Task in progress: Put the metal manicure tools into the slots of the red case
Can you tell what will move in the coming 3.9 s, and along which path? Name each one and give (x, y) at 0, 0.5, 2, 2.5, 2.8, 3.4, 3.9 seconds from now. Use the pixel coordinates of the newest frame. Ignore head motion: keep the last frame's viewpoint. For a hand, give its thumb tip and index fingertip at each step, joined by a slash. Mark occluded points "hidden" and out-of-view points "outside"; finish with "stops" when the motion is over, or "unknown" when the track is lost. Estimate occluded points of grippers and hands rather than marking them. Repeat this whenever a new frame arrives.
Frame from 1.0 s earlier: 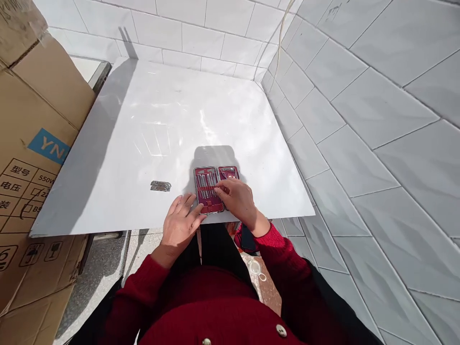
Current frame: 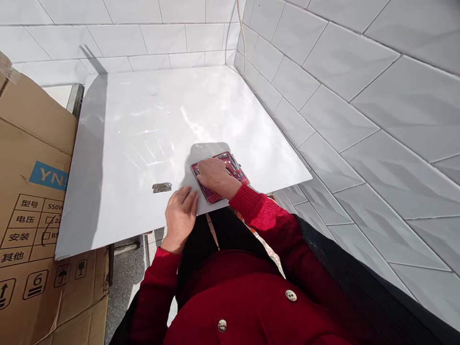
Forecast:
bunch of thin metal tools: (198, 172) (197, 172) (197, 175) (162, 173) (165, 183) stops
left hand: (195, 198)/(199, 194) (205, 204)/(212, 199) stops
right hand: (200, 173)/(201, 174) (197, 174)/(198, 169) (193, 168)/(196, 168) (170, 172)/(169, 169) (165, 171)/(166, 174) (200, 173)/(201, 173) (194, 169)/(197, 168)

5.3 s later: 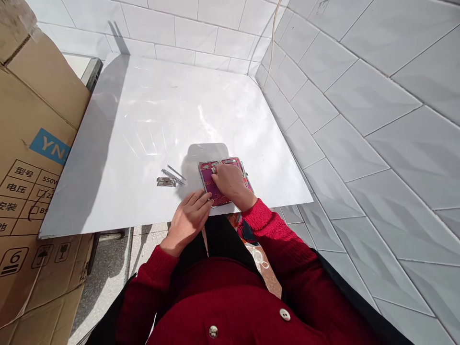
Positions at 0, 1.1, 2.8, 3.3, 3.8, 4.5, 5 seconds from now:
thin metal pick: (214, 171) (205, 168) (177, 178) (177, 178) (177, 178) (177, 178) hidden
long thin metal tool: hidden hidden (218, 172) (219, 172) (215, 170) (207, 168) (192, 169)
right hand: (213, 174)/(216, 174) (205, 163)/(204, 167) (216, 173)/(217, 173) (218, 173)/(219, 168) (217, 172)/(219, 171) (211, 165)/(213, 168) (171, 172)/(171, 174)

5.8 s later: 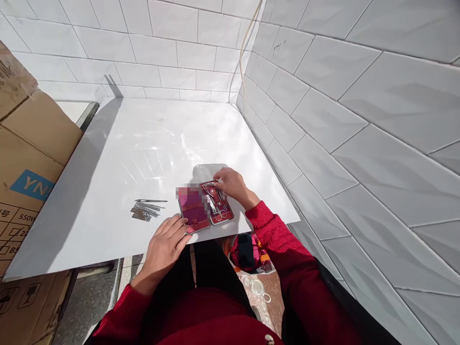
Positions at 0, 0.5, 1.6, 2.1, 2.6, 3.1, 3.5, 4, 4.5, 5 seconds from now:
large nail clipper: (213, 205) (213, 205) (213, 205) (212, 204) (211, 203) (227, 204) (236, 197) hidden hidden hidden
metal cuticle nipper: (215, 185) (215, 184) (219, 185) (227, 174) (224, 180) stops
small nail clipper: hidden hidden hidden hidden hidden hidden hidden (218, 197) (217, 187) (229, 181)
left hand: (189, 234)/(191, 226) (190, 232)/(191, 226) (190, 234)/(191, 227) (190, 234)/(191, 227) (191, 234)/(192, 227) (191, 234)/(192, 227) (191, 234)/(192, 228) (193, 234)/(196, 226) (195, 232)/(203, 228) (197, 231)/(204, 227)
right hand: (215, 183)/(213, 183) (220, 182)/(218, 182) (217, 183)/(217, 180) (236, 168)/(235, 171) (211, 205)/(219, 211) (233, 211)/(235, 218) (240, 202)/(241, 201) (220, 194)/(222, 197) (218, 187)/(218, 190) (233, 178)/(234, 182)

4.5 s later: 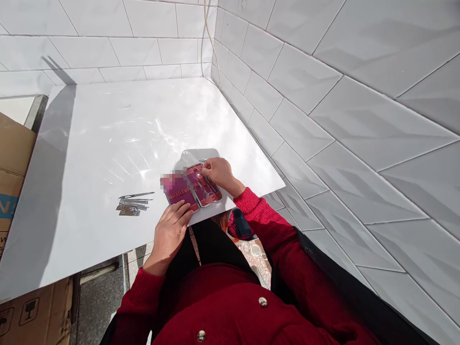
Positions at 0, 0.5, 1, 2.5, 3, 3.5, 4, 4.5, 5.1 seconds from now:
small nail clipper: (202, 171) (214, 162) (217, 164) stops
slim steel manicure tool: hidden hidden (205, 177) (199, 175) (198, 158) (206, 159) (213, 162) hidden hidden
right hand: (203, 170)/(204, 174) (217, 159)/(219, 163) (205, 175)/(204, 178) (198, 174)/(202, 177) (199, 160)/(201, 164) (207, 165)/(207, 169) (210, 194)/(209, 191) (208, 196)/(211, 196) (204, 199)/(207, 194)

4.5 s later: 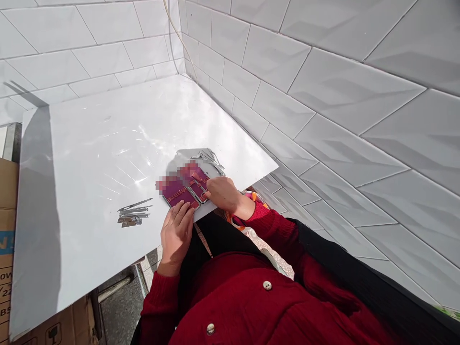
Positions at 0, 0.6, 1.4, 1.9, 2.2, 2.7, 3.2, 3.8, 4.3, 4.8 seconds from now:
small metal scissors: (203, 195) (199, 192) (203, 194) (211, 194) (223, 174) (225, 168) (228, 171) stops
left hand: (190, 216)/(196, 209) (191, 217)/(197, 208) (190, 217)/(196, 207) (190, 216)/(195, 209) (189, 216)/(194, 208) (190, 216)/(194, 210) (174, 238)/(179, 230) (170, 246)/(175, 235) (134, 234)/(135, 223) (137, 236)/(138, 226)
right hand: (205, 192)/(209, 192) (202, 196)/(204, 191) (210, 191)/(213, 193) (223, 194)/(227, 197) (236, 176)/(236, 180) (229, 164)/(227, 167) (208, 204)/(205, 208) (177, 234)/(176, 239) (183, 221)/(180, 226) (159, 219)/(152, 219)

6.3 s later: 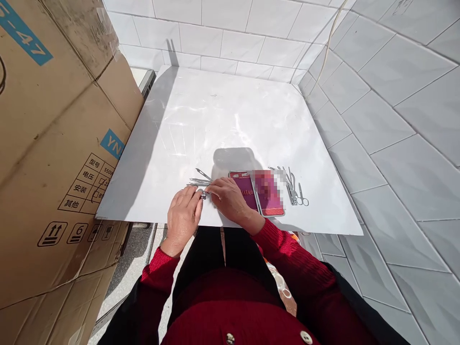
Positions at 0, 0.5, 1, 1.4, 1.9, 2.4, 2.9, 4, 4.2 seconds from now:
long thin metal tool: (203, 174) (203, 174) (203, 174) (202, 174) (201, 175) (201, 176) (233, 174) (233, 176) (233, 179)
left hand: (200, 201)/(204, 191) (199, 200)/(204, 194) (198, 200)/(203, 194) (198, 201)/(203, 197) (198, 201)/(203, 197) (198, 201)/(204, 198) (201, 204)/(208, 199) (236, 218)/(241, 214) (236, 218)/(241, 214)
right hand: (212, 193)/(204, 195) (210, 181)/(210, 187) (212, 176)/(212, 181) (210, 184)/(211, 190) (208, 184)/(209, 192) (205, 184)/(204, 187) (233, 179)/(228, 166) (233, 172)/(228, 167) (234, 174)/(228, 169)

